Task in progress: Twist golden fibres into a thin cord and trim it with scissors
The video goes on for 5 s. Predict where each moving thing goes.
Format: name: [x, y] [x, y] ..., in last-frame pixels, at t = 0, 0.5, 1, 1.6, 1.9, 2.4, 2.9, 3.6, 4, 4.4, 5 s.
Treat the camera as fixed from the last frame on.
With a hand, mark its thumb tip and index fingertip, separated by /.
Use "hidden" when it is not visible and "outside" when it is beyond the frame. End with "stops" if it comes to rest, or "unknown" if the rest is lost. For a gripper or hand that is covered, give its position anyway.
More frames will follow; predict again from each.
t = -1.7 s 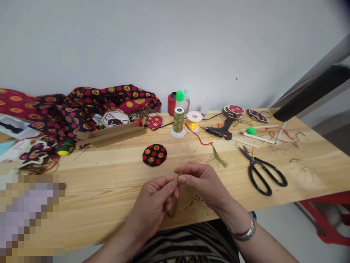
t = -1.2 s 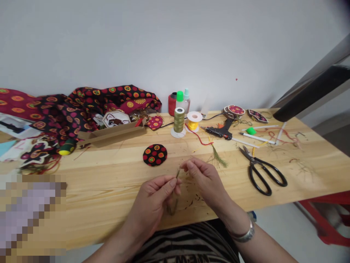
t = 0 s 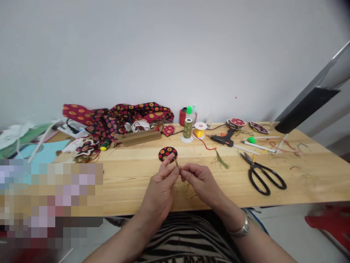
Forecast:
bundle of golden fibres: [179, 171] [172, 181] [177, 199] [184, 168] [182, 162] [183, 161] [181, 158] [183, 159] stops
left hand: [180, 167]/[183, 166] [175, 181]/[182, 182] [182, 192]/[191, 197] [188, 165]/[191, 176] [186, 158]/[188, 165] [186, 157]/[189, 162] [183, 152]/[185, 155] [185, 152]/[187, 154] stops
right hand: [181, 171]/[181, 180] [185, 183]/[182, 190] [177, 200]/[175, 195] [184, 161]/[187, 167] [194, 146]/[187, 150] [185, 155]/[184, 157] [188, 145]/[187, 147] [187, 147]/[186, 147] [187, 148]/[186, 148] [186, 148]/[187, 150] [187, 147]/[188, 150]

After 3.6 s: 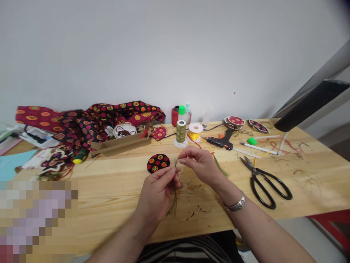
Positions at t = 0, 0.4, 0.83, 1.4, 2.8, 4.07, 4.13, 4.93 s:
left hand: [178, 168]/[180, 170] [179, 168]/[181, 169] [179, 169]/[181, 171] [179, 170]/[182, 172] [180, 170]/[183, 172] [179, 170]/[182, 172] [179, 170]/[181, 174] [172, 163]/[173, 161]
right hand: [180, 160]/[179, 160] [180, 160]/[178, 161] [179, 161]/[180, 164] [180, 159]/[182, 164] [180, 160]/[182, 165] [178, 167]/[172, 165] [177, 170]/[172, 165] [174, 166]/[164, 157]

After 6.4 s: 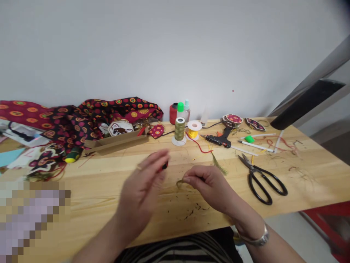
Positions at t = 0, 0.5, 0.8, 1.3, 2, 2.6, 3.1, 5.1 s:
bundle of golden fibres: [183, 181] [183, 184] [182, 186] [181, 183] [175, 181] [167, 181] [169, 180] [168, 186]
left hand: [163, 173]/[170, 157] [178, 189]/[187, 173] [177, 190]/[185, 176] [181, 186]/[188, 185] [179, 178]/[181, 180] [170, 177]/[173, 178] [172, 178]/[175, 179] [170, 181]/[172, 181]
right hand: [185, 178]/[184, 187] [184, 182]/[180, 193] [184, 183]/[180, 193] [190, 174]/[188, 179] [206, 161]/[208, 169] [239, 162]/[239, 162] [227, 179]/[223, 168] unknown

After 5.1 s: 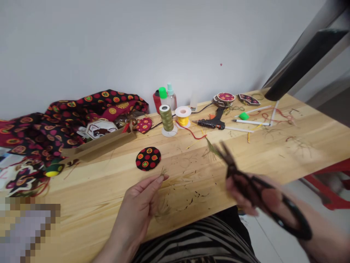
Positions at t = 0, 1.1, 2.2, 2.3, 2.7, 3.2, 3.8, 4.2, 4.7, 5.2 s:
bundle of golden fibres: [161, 182] [161, 184] [159, 182] [158, 182] [155, 181] [152, 179] [161, 186] [160, 182] [151, 181] [148, 183]
black scissors: hidden [195, 190] [212, 182] [224, 174] [254, 152] [235, 163] [203, 194] [220, 183] [249, 155] [250, 155]
left hand: [162, 176]/[165, 176] [166, 179]/[169, 179] [161, 176]/[166, 177] [159, 176]/[164, 176] [156, 173]/[161, 174] [154, 173]/[157, 173] [165, 180]/[169, 181] [165, 176]/[169, 177] [156, 173]/[159, 174] [152, 175]/[156, 176]

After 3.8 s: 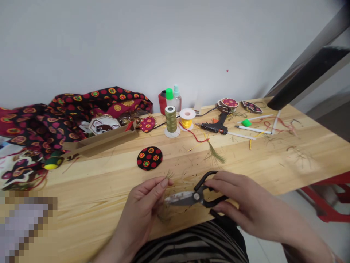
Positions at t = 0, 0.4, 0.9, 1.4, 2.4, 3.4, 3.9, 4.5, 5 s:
bundle of golden fibres: [163, 187] [162, 182] [153, 181] [151, 183] [160, 181] stops
black scissors: [207, 198] [224, 188] [251, 162] stops
left hand: [168, 181]/[171, 183] [168, 177]/[172, 178] [159, 173]/[162, 174] [155, 176]/[159, 176] [166, 173]/[168, 176] [164, 173]/[168, 174] [168, 175]/[170, 180] [167, 172]/[171, 177] [164, 172]/[168, 171]
right hand: [218, 199]/[206, 187] [234, 191]/[221, 179] [254, 166]/[249, 159] [189, 181]/[182, 178] [177, 193]/[175, 203] [180, 201]/[178, 207] [181, 185]/[176, 187] [169, 194]/[162, 181] [172, 193]/[168, 202]

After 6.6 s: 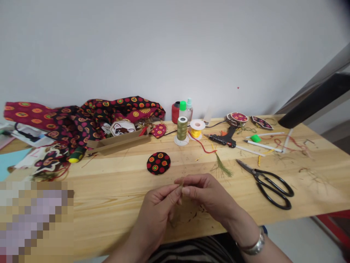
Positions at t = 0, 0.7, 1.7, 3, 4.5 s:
bundle of golden fibres: [180, 193] [182, 195] [187, 190] [173, 185] [181, 190]
left hand: [183, 187]/[184, 200] [185, 192]/[183, 209] [188, 192]/[191, 193] [170, 179]/[170, 178] [182, 195]/[191, 176]
right hand: [181, 190]/[176, 184] [182, 190]/[183, 191] [187, 182]/[192, 188] [177, 187]/[176, 197] [185, 187]/[181, 197]

